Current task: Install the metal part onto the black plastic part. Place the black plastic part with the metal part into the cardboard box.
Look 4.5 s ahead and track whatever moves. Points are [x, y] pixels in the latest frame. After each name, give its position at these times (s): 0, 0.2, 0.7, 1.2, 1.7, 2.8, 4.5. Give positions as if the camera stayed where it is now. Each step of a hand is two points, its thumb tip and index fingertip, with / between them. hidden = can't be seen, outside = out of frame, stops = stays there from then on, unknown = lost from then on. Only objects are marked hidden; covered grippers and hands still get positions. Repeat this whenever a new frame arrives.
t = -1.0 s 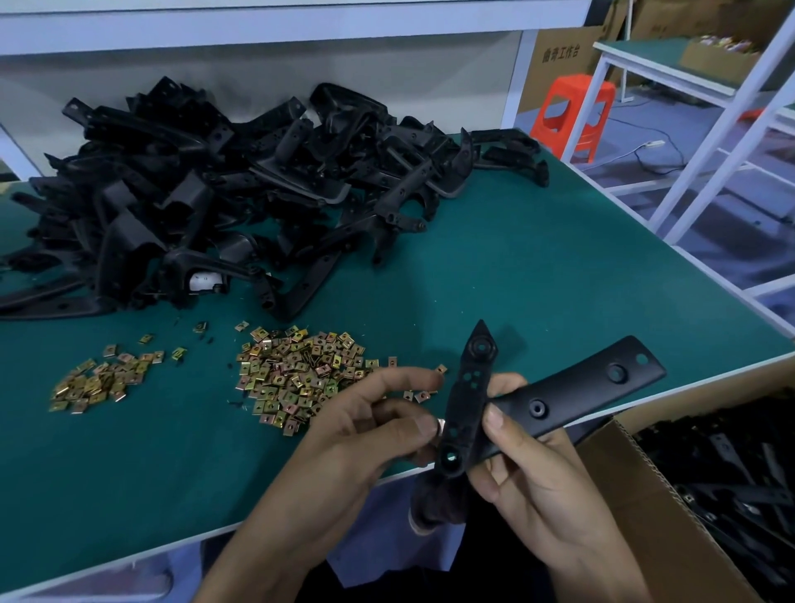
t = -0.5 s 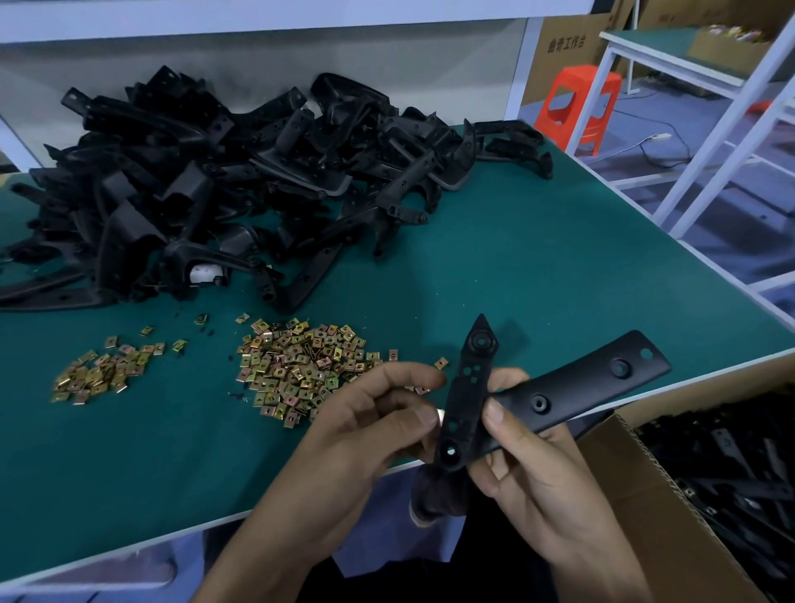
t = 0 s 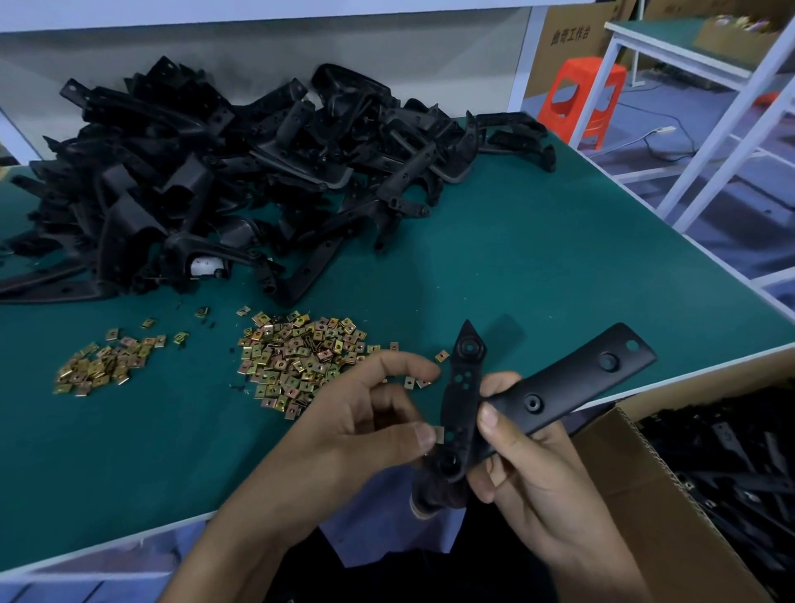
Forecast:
black L-shaped plastic bracket: [530, 400] [523, 406] [567, 406] [548, 402] [539, 392] [527, 412] hidden
black L-shaped plastic bracket: [404, 178] [404, 178] [404, 178] [404, 178] [404, 178] [404, 178] [376, 218]
small brass clip nut: [437, 434] [443, 450] [483, 412] [463, 416] [458, 420] [447, 457] hidden
small brass clip nut: hidden hidden hidden hidden [442, 351] [457, 405] hidden
left hand: [434, 437]/[441, 379] [439, 449]/[456, 374] [387, 334]/[390, 322] [402, 338]/[395, 334] [437, 353]/[447, 340] [460, 418]/[456, 374] unknown
right hand: [480, 423]/[474, 398] [467, 426]/[465, 406] [511, 410]/[510, 398] [488, 410]/[491, 396] [486, 398]/[486, 394] [460, 424]/[469, 422] [398, 289]/[379, 251]

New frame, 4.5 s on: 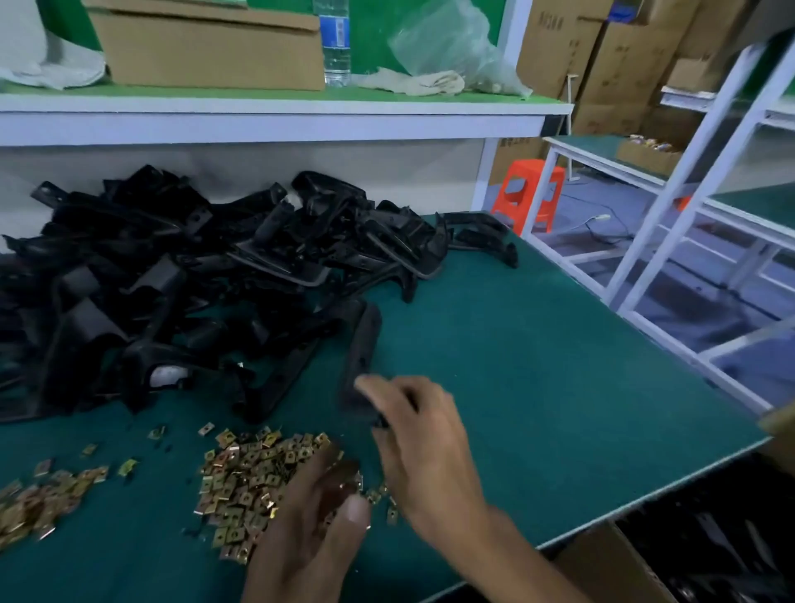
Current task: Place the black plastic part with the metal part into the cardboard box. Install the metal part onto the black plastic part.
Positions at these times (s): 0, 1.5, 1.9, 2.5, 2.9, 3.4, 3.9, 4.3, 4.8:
black L-shaped plastic bracket: [361, 354] [629, 577] [614, 560] [580, 529] [562, 536] [563, 542] [559, 556] [568, 557] [582, 549]
small brass clip nut: hidden hidden hidden hidden [446, 539] [445, 540] [444, 542] [471, 533] [485, 536]
right hand: [382, 418]/[362, 378] [545, 530]/[534, 494] [535, 535]/[529, 481] [500, 502]/[490, 444] [490, 506]/[479, 444] [485, 500]/[480, 443] [476, 516]/[473, 459] [495, 519]/[508, 490] [507, 517]/[506, 479]

